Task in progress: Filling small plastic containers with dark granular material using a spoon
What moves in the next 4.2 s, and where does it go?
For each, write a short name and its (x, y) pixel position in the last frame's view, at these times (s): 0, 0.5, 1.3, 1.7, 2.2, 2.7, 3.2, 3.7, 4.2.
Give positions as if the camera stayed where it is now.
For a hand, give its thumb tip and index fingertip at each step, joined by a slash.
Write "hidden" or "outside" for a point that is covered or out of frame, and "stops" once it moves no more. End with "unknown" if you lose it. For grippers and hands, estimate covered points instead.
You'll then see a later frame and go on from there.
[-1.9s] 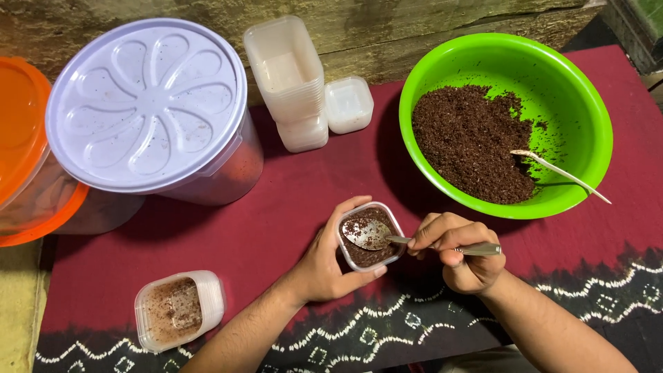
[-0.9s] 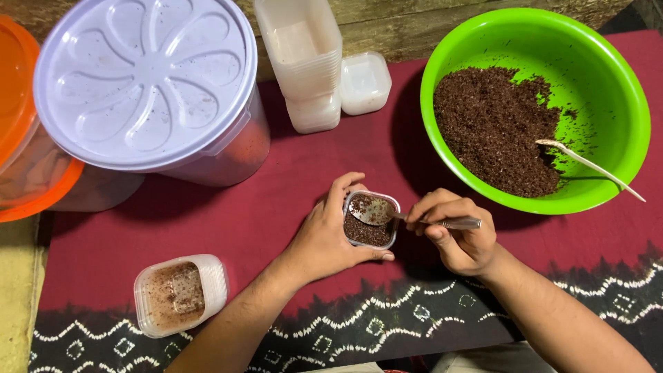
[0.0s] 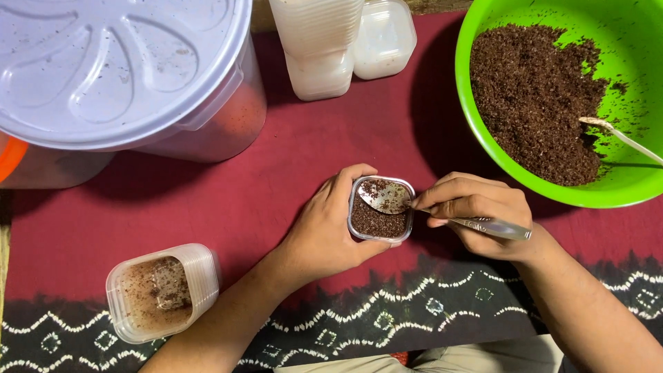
small square plastic container filled with dark granules: (381, 209) (380, 209) (380, 208) (380, 208) (382, 210) (386, 213) (392, 217) stops
metal spoon: (413, 205) (413, 206) (413, 207) (414, 209) (401, 217) (406, 222) (402, 223) stops
left hand: (385, 247)/(373, 173) (386, 245)/(374, 174) (384, 245)/(373, 174) (385, 245)/(374, 176) (390, 243)/(373, 173) (395, 244)/(381, 173) (385, 237)/(384, 174) (400, 241)/(381, 179) (363, 230)/(383, 172)
right hand: (429, 216)/(432, 216) (423, 213)/(427, 210) (420, 214)/(429, 214) (418, 215)/(429, 215) (415, 233)/(426, 233) (412, 253)/(424, 253) (420, 287)/(416, 261) (389, 259)/(414, 261) (430, 301)/(405, 256)

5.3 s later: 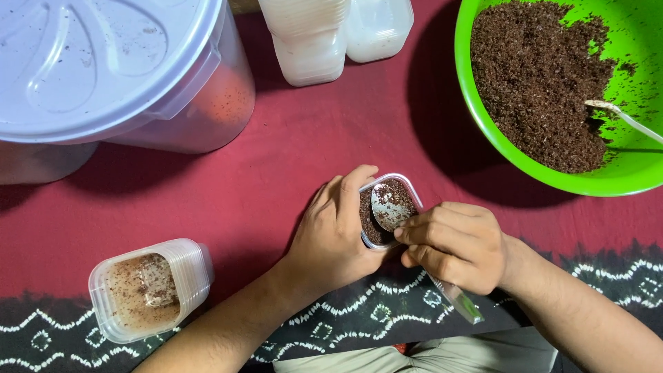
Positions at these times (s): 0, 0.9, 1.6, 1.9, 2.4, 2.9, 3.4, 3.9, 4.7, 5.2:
metal spoon: (396, 220) (395, 225) (390, 226) (391, 234) (385, 234) (397, 234) (407, 233) (405, 227) (403, 227) (400, 233)
left hand: (388, 223)/(377, 165) (377, 234)/(377, 165) (380, 235)/(378, 166) (373, 243)/(380, 165) (372, 241)/(380, 165) (374, 248)/(381, 169) (381, 246)/(388, 163) (381, 248)/(381, 170) (374, 251)/(382, 173) (374, 252)/(383, 173)
right hand: (399, 256)/(412, 255) (401, 261)/(414, 263) (394, 260)/(409, 259) (399, 271)/(413, 271) (388, 273)/(406, 267) (409, 273)/(418, 272) (419, 274)/(428, 271) (416, 264)/(427, 263) (404, 259)/(421, 261) (407, 270)/(423, 270)

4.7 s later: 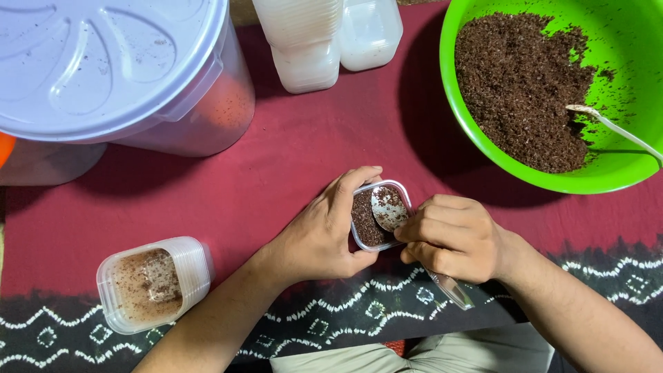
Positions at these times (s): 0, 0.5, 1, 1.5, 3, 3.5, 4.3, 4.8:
metal spoon: (395, 222) (392, 227) (389, 228) (391, 228) (394, 230) (393, 229) (389, 238) (387, 236)
right hand: (396, 252)/(413, 254) (399, 262)/(415, 262) (393, 264)/(411, 259) (403, 263)/(414, 263) (404, 266)/(418, 266) (401, 261)/(417, 262) (400, 273)/(416, 276) (396, 272)/(411, 269)

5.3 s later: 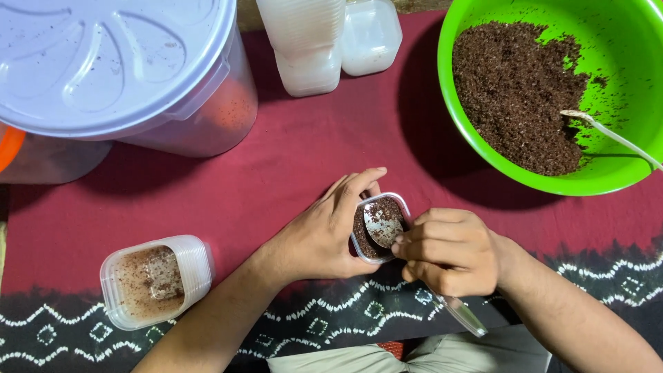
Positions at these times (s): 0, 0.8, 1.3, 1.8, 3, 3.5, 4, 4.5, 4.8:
left hand: (372, 256)/(380, 169) (372, 256)/(381, 168) (376, 257)/(383, 169) (370, 249)/(384, 171) (369, 256)/(386, 180) (366, 256)/(378, 180) stops

